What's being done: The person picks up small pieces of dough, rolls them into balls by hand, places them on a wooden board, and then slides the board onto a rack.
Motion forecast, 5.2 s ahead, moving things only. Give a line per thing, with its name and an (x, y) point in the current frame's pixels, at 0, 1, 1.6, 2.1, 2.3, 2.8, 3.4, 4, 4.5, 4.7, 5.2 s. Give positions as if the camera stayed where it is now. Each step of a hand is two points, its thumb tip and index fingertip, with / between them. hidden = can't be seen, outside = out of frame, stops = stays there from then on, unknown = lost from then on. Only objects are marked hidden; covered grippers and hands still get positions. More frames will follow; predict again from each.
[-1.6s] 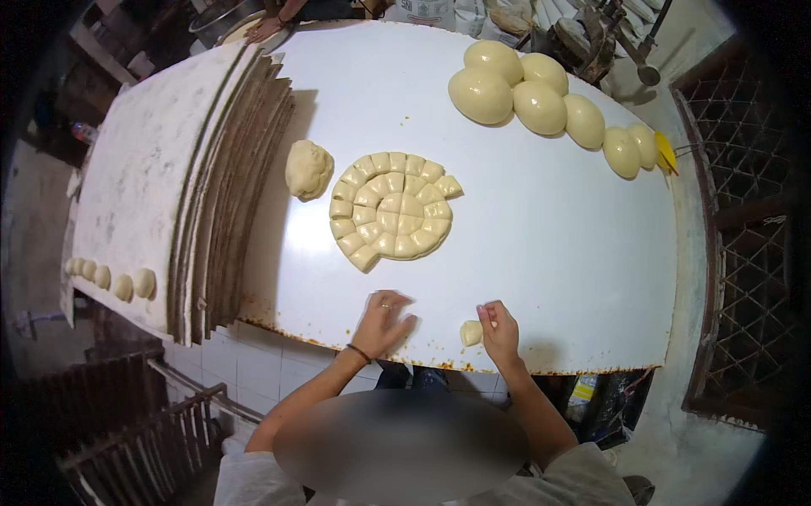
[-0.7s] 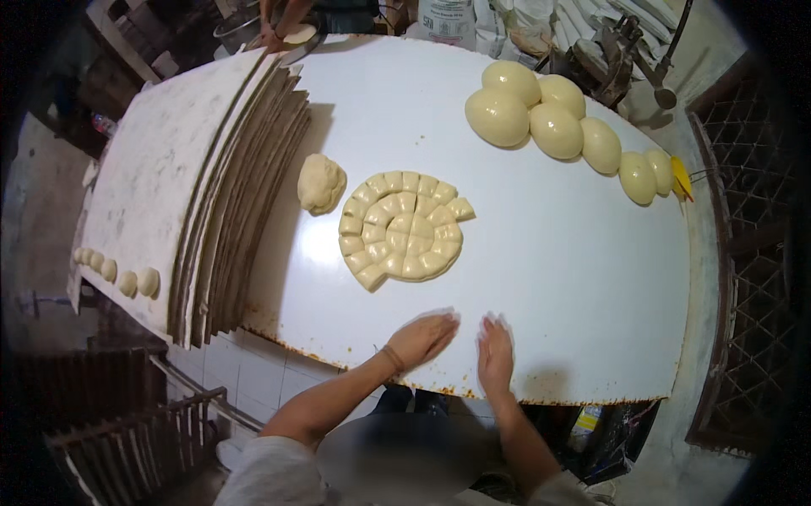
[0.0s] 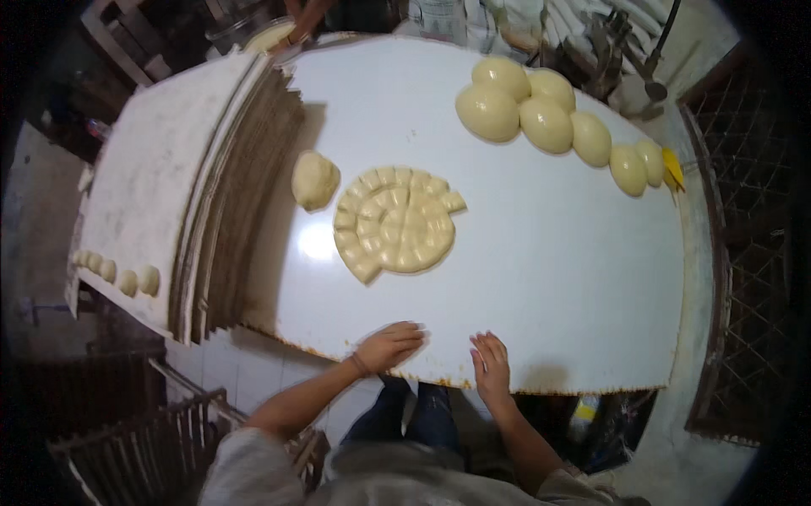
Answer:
small dough ball: hidden hidden hidden (387, 326) (313, 319) (148, 196) (145, 202) stops
small dough ball: hidden hidden (495, 328) (519, 346) (447, 318) (170, 187) stops
small dough ball: hidden hidden hidden hidden hidden hidden hidden (454, 340) (400, 346) hidden hidden
small dough ball: (454, 201) (454, 201) (454, 201) (454, 201) (454, 201) (454, 201) (454, 201) (454, 201) (495, 353) (499, 355) (509, 358)
left hand: (414, 350)/(420, 341) (411, 347)/(416, 337) (436, 312)/(436, 304) (396, 325)/(393, 320) (318, 332)/(318, 298) (154, 207)/(146, 174) (340, 374)/(342, 364) (452, 302)/(454, 298) (408, 343)/(403, 334) (441, 346)/(446, 330) (396, 348)/(408, 340)
right hand: (471, 354)/(473, 341) (485, 357)/(488, 344) (485, 326)/(491, 315) (504, 340)/(510, 329) (439, 322)/(443, 306) (186, 198)/(188, 164) (449, 187)/(454, 184) (462, 331)/(460, 329) (485, 356)/(504, 348) (460, 334)/(463, 313) (499, 356)/(505, 340)

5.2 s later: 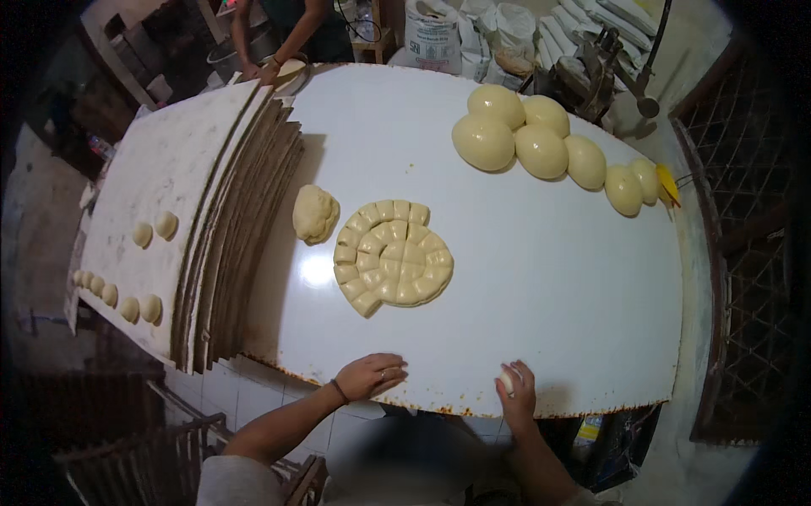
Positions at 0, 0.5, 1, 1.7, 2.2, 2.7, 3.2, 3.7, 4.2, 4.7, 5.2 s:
small dough ball: hidden hidden hidden hidden hidden hidden (328, 357) (119, 223) (108, 229) stops
small dough ball: (507, 382) (504, 385) (502, 387) (514, 379) (514, 375) (513, 370) (485, 348) (127, 220) (124, 227) stops
small dough ball: hidden hidden hidden hidden hidden hidden hidden hidden hidden (443, 213) (485, 358)
left hand: (394, 377)/(405, 369) (446, 354)/(453, 342) (395, 380)/(404, 371) (394, 377)/(401, 368) (435, 343)/(436, 333) (412, 361)/(412, 350) (331, 381)/(338, 357) (123, 231)/(121, 217) (170, 384)/(183, 372) (400, 385)/(402, 371) (398, 367)/(396, 348)
right hand: (497, 380)/(503, 364) (470, 349)/(473, 336) (494, 385)/(497, 373) (504, 379)/(510, 367) (481, 354)/(488, 339) (500, 370)/(503, 360) (475, 353)/(477, 343) (126, 237)/(123, 212) (473, 196)/(473, 197) (429, 212)/(442, 209) (496, 344)/(501, 333)

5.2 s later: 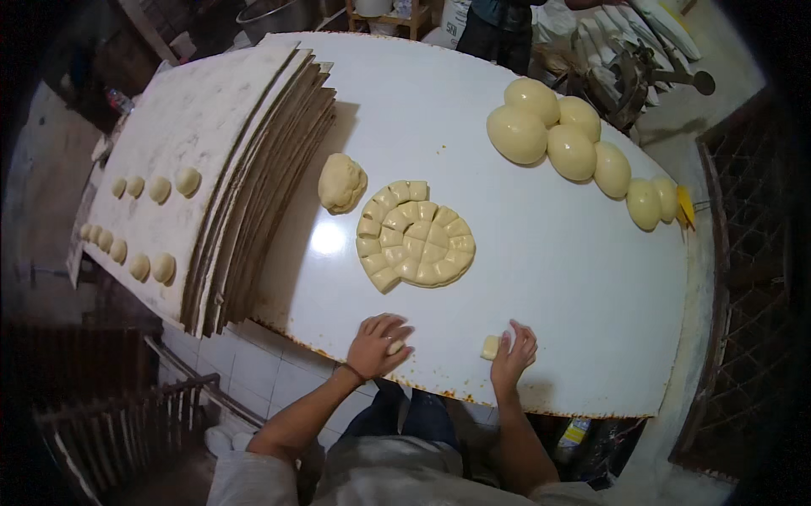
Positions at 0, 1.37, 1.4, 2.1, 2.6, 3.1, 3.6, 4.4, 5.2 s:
small dough ball: (395, 347) hidden hidden hidden hidden hidden (96, 189) stops
small dough ball: (492, 347) hidden hidden hidden (504, 364) (465, 325) (379, 240) (109, 182) (109, 182)
left hand: (405, 347)/(406, 328) (415, 338)/(425, 328) (430, 330)/(440, 318) (438, 322)/(443, 310) (403, 343)/(406, 333) (428, 347)/(426, 337) (112, 194)/(107, 169) (89, 285)/(90, 281) (330, 369)/(335, 365)
right hand: (503, 334)/(510, 325) (490, 350)/(495, 337) (491, 340)/(497, 326) (481, 331)/(489, 315) (493, 362)/(495, 355) (485, 336)/(494, 323) (347, 245)/(380, 219) (107, 170)/(104, 145) (438, 209)/(444, 210)

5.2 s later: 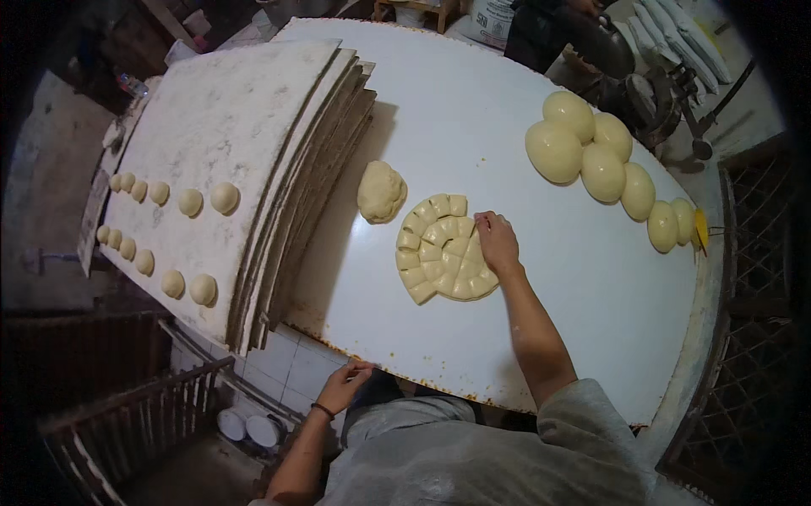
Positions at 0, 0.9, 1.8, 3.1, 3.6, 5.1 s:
small dough ball: hidden (456, 379) (497, 366) (497, 384) hidden (497, 377)
left hand: (365, 374)/(367, 368) (419, 362)/(416, 348) (405, 347)/(410, 335) (402, 354)/(411, 346) (447, 336)/(452, 323) (420, 352)/(421, 346)
right hand: (472, 223)/(476, 223) (498, 371)/(501, 373) (487, 366)/(496, 351) (491, 383)/(496, 371) (473, 351)/(482, 340) (488, 376)/(490, 368)

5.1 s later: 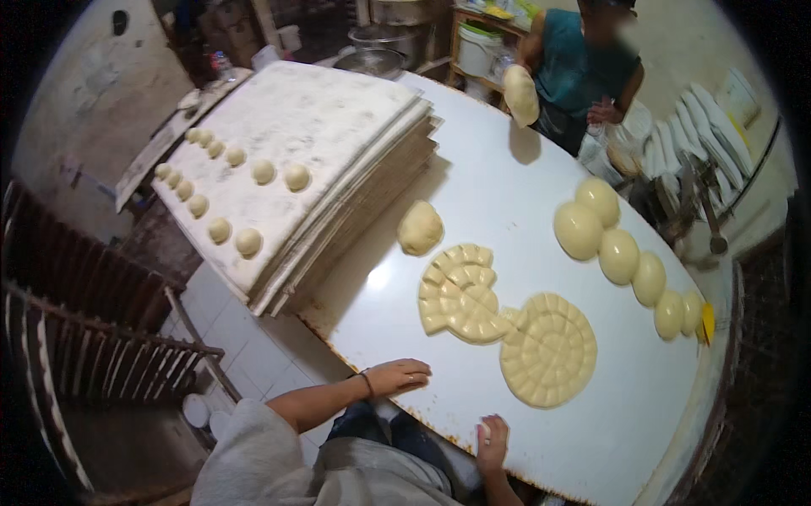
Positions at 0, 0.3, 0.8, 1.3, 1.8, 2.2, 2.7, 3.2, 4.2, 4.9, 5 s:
small dough ball: hidden (422, 379) (331, 129) (318, 126) stops
small dough ball: (484, 431) (483, 429) (360, 128) (352, 130) stops
small dough ball: hidden hidden hidden hidden (440, 331) (505, 426) hidden hidden hidden hidden hidden
left hand: (419, 384)/(422, 379) (422, 382)/(426, 371) (325, 136)/(330, 122) (321, 335)/(352, 328) (428, 327)/(423, 324) (432, 351)/(439, 335) (390, 382)/(400, 378) (442, 360)/(450, 354) (435, 366)/(443, 360) (462, 374)/(467, 367) (441, 392)/(445, 387)
right hand: (476, 428)/(480, 420) (473, 427)/(480, 416) (345, 137)/(360, 119) (507, 348)/(508, 350) (432, 330)/(428, 335) (493, 421)/(511, 416) (476, 452)/(491, 440) (504, 418)/(520, 411) (515, 425)/(531, 420) (525, 429)/(537, 423) (495, 441)/(504, 434)

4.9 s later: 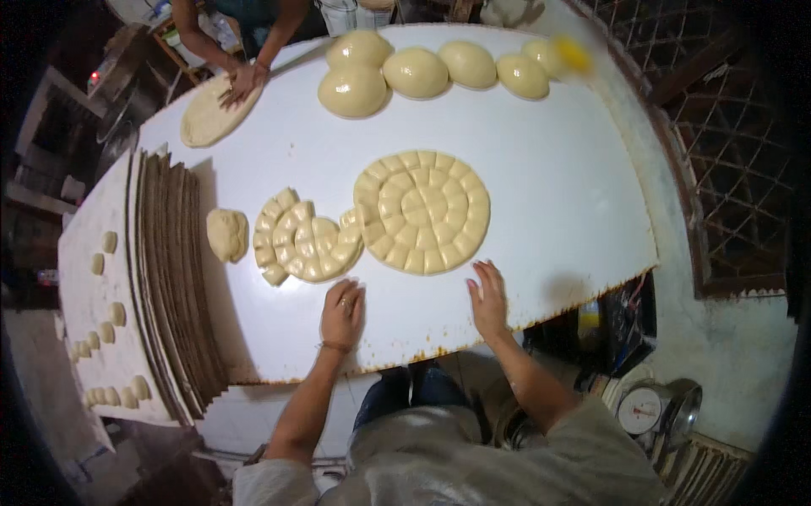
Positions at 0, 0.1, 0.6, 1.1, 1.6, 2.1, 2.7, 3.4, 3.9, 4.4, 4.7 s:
small dough ball: hidden hidden hidden (236, 327) (80, 288) (72, 299) stops
small dough ball: hidden hidden hidden (433, 306) (132, 281) (79, 289) stops
left hand: (363, 300)/(360, 291) (365, 330)/(363, 323) (351, 313)/(346, 307) (243, 333)/(243, 315) (88, 296)/(75, 283) (66, 397)/(61, 387) (280, 449)/(281, 448) (345, 339)/(331, 317) (359, 349)/(360, 333) (341, 328)/(343, 317) (334, 352)/(339, 341)
right hand: (468, 285)/(472, 270) (455, 318)/(455, 306) (477, 286)/(479, 272) (429, 317)/(425, 305) (140, 301)/(137, 269) (68, 274)/(61, 254) (264, 210)/(275, 205) (443, 302)/(451, 286) (417, 339)/(415, 324) (446, 306)/(450, 286) (449, 318)/(452, 301)

